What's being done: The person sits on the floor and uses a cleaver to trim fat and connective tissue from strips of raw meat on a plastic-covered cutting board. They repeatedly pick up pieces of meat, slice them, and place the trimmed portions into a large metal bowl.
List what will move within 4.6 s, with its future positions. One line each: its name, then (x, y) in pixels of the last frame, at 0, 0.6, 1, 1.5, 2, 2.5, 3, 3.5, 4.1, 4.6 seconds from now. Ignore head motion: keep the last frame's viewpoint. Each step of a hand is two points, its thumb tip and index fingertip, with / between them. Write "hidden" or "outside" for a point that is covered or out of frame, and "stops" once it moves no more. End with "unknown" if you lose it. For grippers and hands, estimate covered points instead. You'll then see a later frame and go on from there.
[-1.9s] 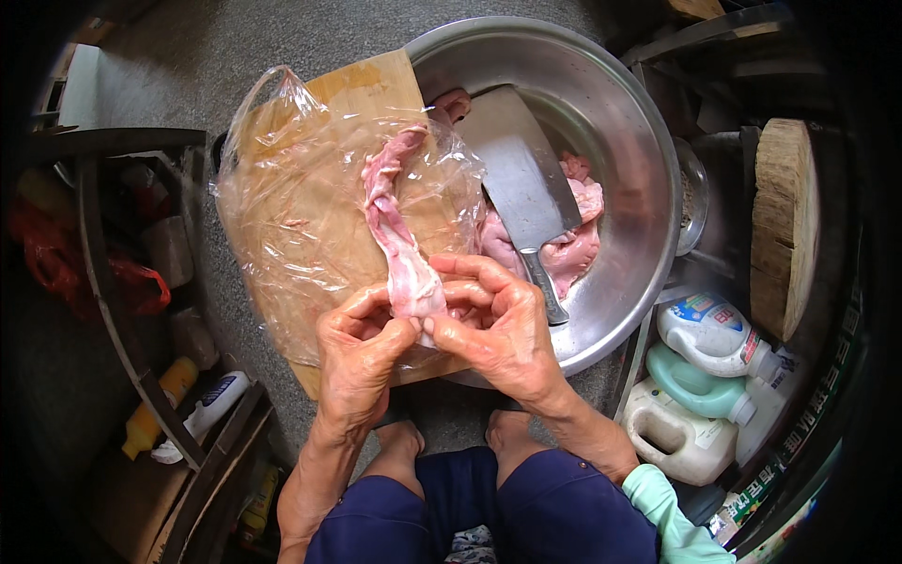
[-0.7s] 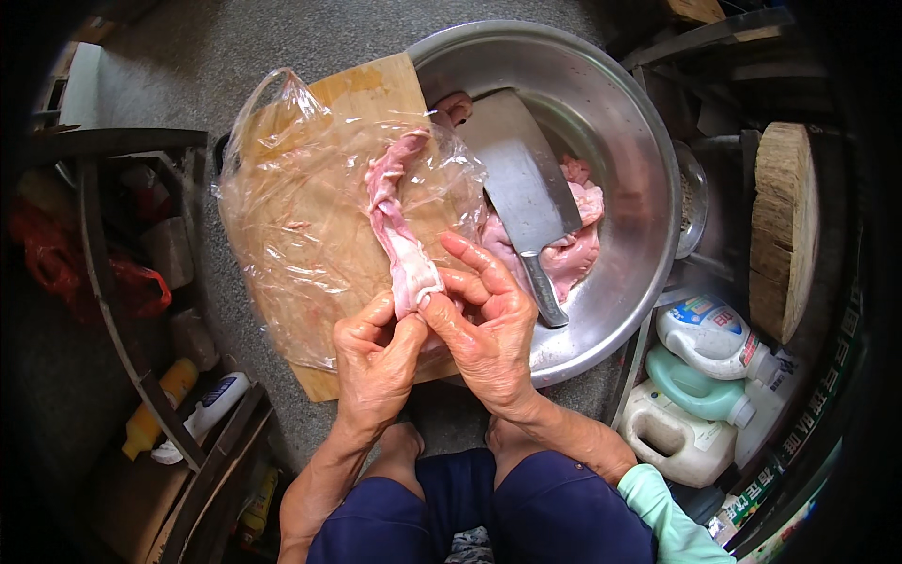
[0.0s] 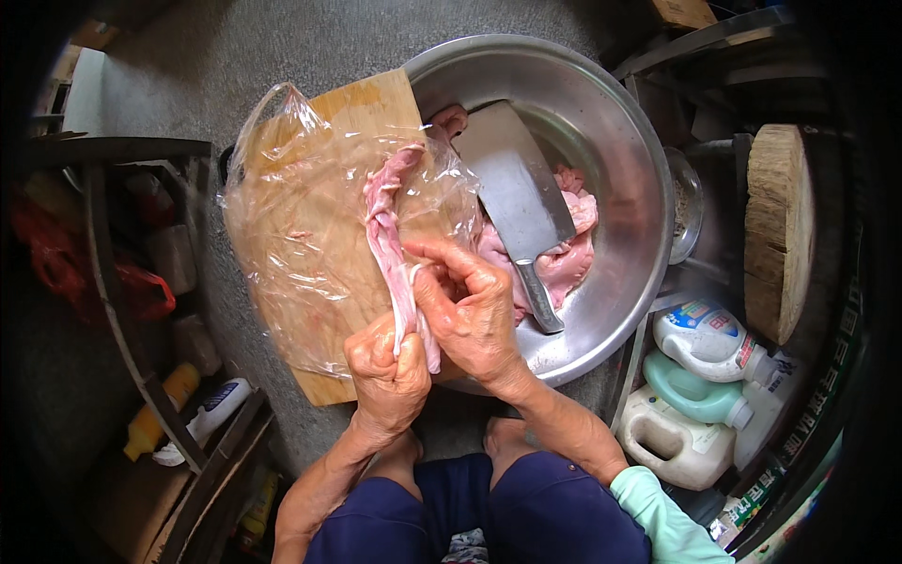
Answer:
long pink strip of raw meat: (389, 254) (388, 261) (397, 259) (384, 266) (389, 258) (467, 245) (617, 238) (548, 254) (569, 246) (567, 245)
left hand: (406, 332)/(415, 338) (411, 351)/(423, 353) (386, 351)/(402, 316) (383, 308)/(405, 283) (394, 328)/(404, 350) (437, 318)/(433, 266) (589, 254)/(603, 254) (556, 279)/(553, 289) (575, 287)/(571, 288) (548, 291)/(558, 308)
right hand: (413, 277)/(411, 246) (394, 280)/(404, 227) (408, 247)/(409, 223) (388, 286)/(417, 284) (389, 228)/(434, 198) (482, 251)/(506, 246) (624, 248)/(633, 259) (539, 227)/(560, 238) (554, 193)/(582, 207) (556, 180)/(581, 189)

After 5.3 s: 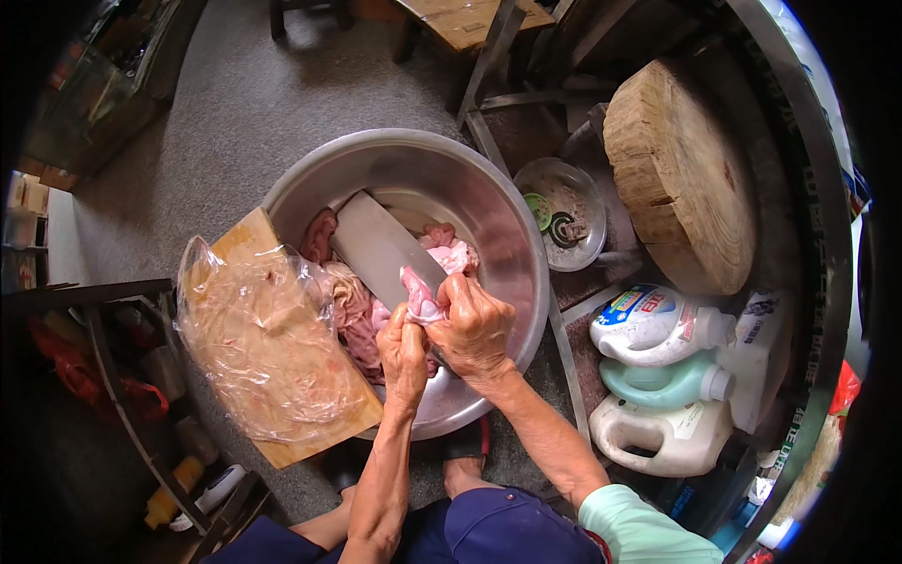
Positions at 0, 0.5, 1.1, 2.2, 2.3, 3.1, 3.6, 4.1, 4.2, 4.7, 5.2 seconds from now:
long pink strip of raw meat: (420, 303) (407, 329) (415, 332) (446, 334) (443, 332) (434, 343) (439, 342) (454, 321) (451, 317) (353, 343) (278, 355)
left hand: (417, 320)/(427, 312) (401, 347)/(412, 343) (395, 329)/(405, 344) (424, 347)/(436, 346) (418, 349)/(428, 341) (434, 348)/(434, 360) (434, 322)/(438, 350) (443, 283)/(444, 303) (436, 276)/(450, 302) (350, 303)/(360, 333) (265, 329)/(270, 340)
right hand: (427, 299)/(447, 299) (417, 316)/(433, 310) (424, 319)/(445, 322) (459, 321)/(469, 318) (463, 317)/(473, 312) (449, 345)/(458, 344) (441, 329)/(462, 339) (441, 349)/(456, 351) (438, 348)/(454, 347) (370, 337)/(360, 292) (304, 356)/(320, 347)

